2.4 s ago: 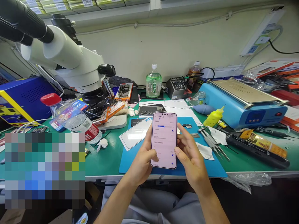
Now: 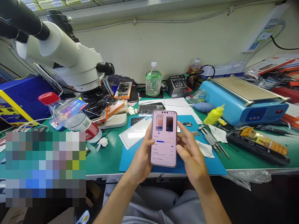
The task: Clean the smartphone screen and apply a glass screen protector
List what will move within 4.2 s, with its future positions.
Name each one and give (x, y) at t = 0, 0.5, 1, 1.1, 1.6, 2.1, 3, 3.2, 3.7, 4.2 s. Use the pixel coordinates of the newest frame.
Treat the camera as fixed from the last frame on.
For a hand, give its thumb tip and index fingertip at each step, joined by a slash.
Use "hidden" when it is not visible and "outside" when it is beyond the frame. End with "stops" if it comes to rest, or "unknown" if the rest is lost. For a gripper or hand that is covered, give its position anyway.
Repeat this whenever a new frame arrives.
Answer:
left hand: (156, 136)/(156, 119) (162, 142)/(157, 120) (158, 140)/(156, 119) (158, 139)/(156, 120) (155, 137)/(156, 119) (156, 137)/(157, 119) (159, 153)/(152, 120) (160, 154)/(154, 120) (163, 150)/(151, 120) (163, 150)/(151, 119)
right hand: (178, 141)/(178, 122) (178, 142)/(178, 123) (178, 142)/(178, 122) (178, 142)/(177, 122) (178, 135)/(176, 114) (176, 133)/(171, 113) (174, 142)/(175, 121) (173, 140)/(175, 121) (171, 145)/(174, 121) (169, 143)/(174, 121)

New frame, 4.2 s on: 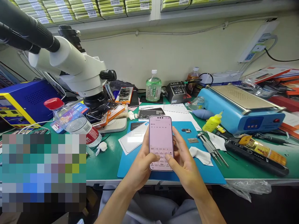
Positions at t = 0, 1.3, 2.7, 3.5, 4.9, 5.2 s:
left hand: (161, 156)/(150, 125) (155, 157)/(153, 125) (155, 147)/(154, 126) (157, 151)/(155, 126) (156, 148)/(158, 128) (153, 144)/(152, 125)
right hand: (167, 150)/(173, 127) (172, 148)/(173, 127) (171, 148)/(174, 128) (173, 148)/(179, 127) (175, 149)/(174, 130) (169, 152)/(180, 128)

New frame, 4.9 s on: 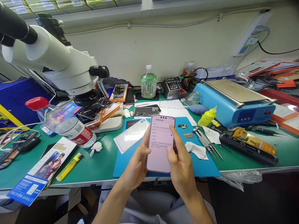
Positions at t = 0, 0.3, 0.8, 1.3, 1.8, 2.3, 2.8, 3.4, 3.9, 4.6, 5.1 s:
smartphone: (161, 143) (157, 142) (158, 142) (157, 143) (158, 143) (144, 139) (140, 155) (151, 149) (152, 152) stops
white cleaning cloth: (197, 151) (197, 151) (197, 151) (197, 151) (197, 151) (197, 151) (197, 151) (195, 148) (185, 145) (155, 149) hidden
glass screen protector with white backing: (132, 136) (132, 136) (132, 136) (132, 136) (132, 136) (132, 136) (132, 136) (132, 136) (132, 136) (132, 136) (137, 132)
left hand: (152, 146)/(153, 125) (148, 141)/(148, 122) (147, 138)/(150, 123) (145, 136)/(149, 124) (145, 137)/(150, 124) (134, 130)/(147, 122) (141, 136)/(148, 136) (156, 168)/(152, 130) (152, 168)/(153, 133) (124, 161)/(128, 136) (122, 135)/(126, 130)
right hand: (170, 146)/(170, 126) (165, 148)/(175, 124) (169, 143)/(177, 122) (169, 143)/(175, 121) (171, 142)/(173, 123) (197, 142)/(197, 125) (209, 153)/(202, 141) (196, 150)/(192, 142) (194, 150)/(192, 146) (162, 172)/(155, 151) unknown

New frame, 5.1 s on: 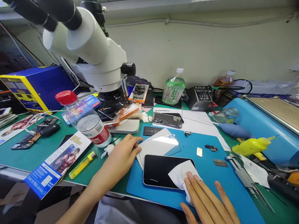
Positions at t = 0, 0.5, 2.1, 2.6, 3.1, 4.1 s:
white cleaning cloth: hidden hidden hidden hidden (188, 182) (145, 163)
glass screen protector with white backing: (158, 146) (158, 146) (153, 149) (152, 148) (154, 143) (153, 142)
left hand: (140, 145)/(143, 139) (145, 147)/(142, 144) (137, 161)/(146, 149) (140, 158)/(143, 145) (144, 151)/(144, 138) (142, 186)/(144, 148)

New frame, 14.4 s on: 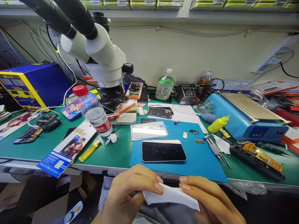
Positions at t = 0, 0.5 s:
white cleaning cloth: (171, 196) (162, 196)
left hand: (150, 186)/(160, 188) (151, 184)/(153, 200)

